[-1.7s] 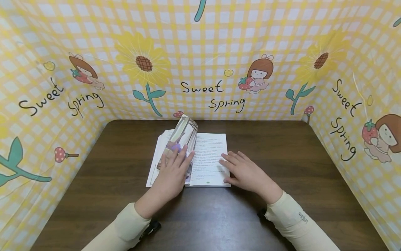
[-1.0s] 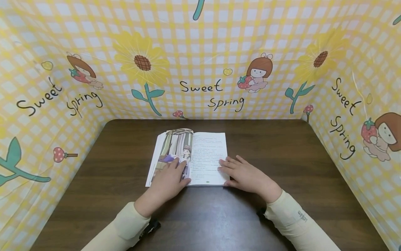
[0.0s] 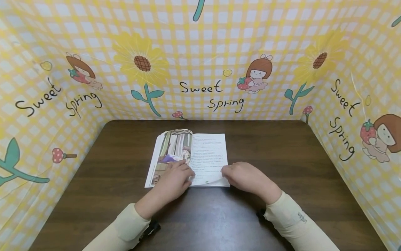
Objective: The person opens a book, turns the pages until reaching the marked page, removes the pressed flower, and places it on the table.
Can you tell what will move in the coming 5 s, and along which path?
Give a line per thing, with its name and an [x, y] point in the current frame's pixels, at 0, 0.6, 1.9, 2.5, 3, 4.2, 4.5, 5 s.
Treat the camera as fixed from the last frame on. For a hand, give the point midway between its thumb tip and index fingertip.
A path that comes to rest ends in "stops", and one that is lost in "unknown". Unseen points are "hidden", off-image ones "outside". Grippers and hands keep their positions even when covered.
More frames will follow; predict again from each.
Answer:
left hand: [186, 178] [188, 182] [182, 165] [184, 172] [188, 179] [183, 163] [179, 170] [181, 174]
right hand: [222, 175] [217, 169] [215, 168] [216, 179] [223, 174] [216, 161] [213, 173] [214, 179]

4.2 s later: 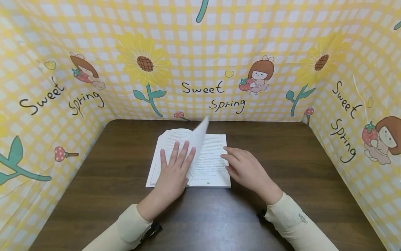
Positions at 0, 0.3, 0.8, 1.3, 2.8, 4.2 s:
left hand: [184, 163] [180, 170] [182, 174] [186, 176] [184, 160] [187, 174]
right hand: [217, 161] [214, 173] [215, 179] [218, 181] [215, 162] [221, 181]

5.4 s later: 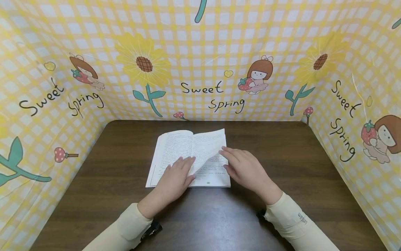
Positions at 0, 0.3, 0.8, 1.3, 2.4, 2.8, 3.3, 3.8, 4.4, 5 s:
left hand: [188, 166] [183, 159] [180, 165] [183, 171] [189, 178] [191, 181] [188, 174] [186, 164] [181, 171] [185, 173]
right hand: [216, 158] [217, 158] [215, 164] [214, 178] [222, 172] [217, 169] [217, 164] [219, 160] [215, 170] [217, 180]

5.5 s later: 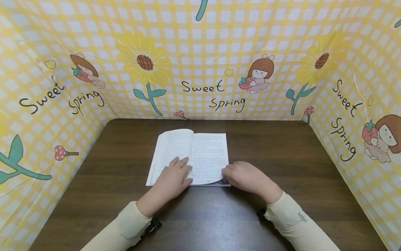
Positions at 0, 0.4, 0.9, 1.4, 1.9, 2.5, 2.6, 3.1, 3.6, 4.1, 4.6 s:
pressed yellow flower: hidden hidden hidden [219, 148] [219, 148] [219, 148] [219, 148] [219, 147] [209, 147] [209, 148] [206, 149]
left hand: [186, 173] [188, 180] [187, 170] [181, 158] [184, 165] [180, 168] stops
right hand: [222, 175] [219, 169] [218, 157] [218, 158] [220, 160] [219, 164] [218, 164] [208, 165] [214, 163] [212, 167] [216, 163]

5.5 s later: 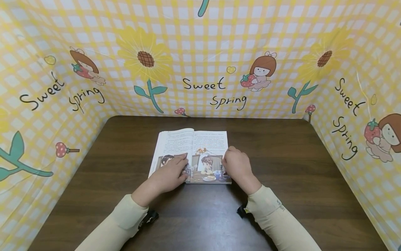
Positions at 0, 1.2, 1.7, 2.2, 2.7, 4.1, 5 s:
pressed yellow flower: [204, 151] [204, 148] [211, 143] [225, 138] [238, 141] [242, 145] [240, 145]
right hand: [219, 161] [220, 158] [227, 156] [237, 154] [249, 158] [251, 161] [249, 155]

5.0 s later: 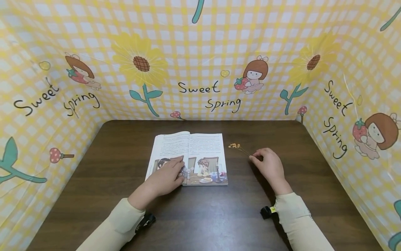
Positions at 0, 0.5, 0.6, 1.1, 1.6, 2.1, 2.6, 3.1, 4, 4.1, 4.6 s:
left hand: [178, 168] [178, 168] [178, 168] [179, 173] [174, 172] [174, 172] [169, 165] [169, 163] [152, 158] [150, 159] [147, 164]
right hand: [244, 157] [231, 150] [227, 152] [217, 168] [217, 173] stops

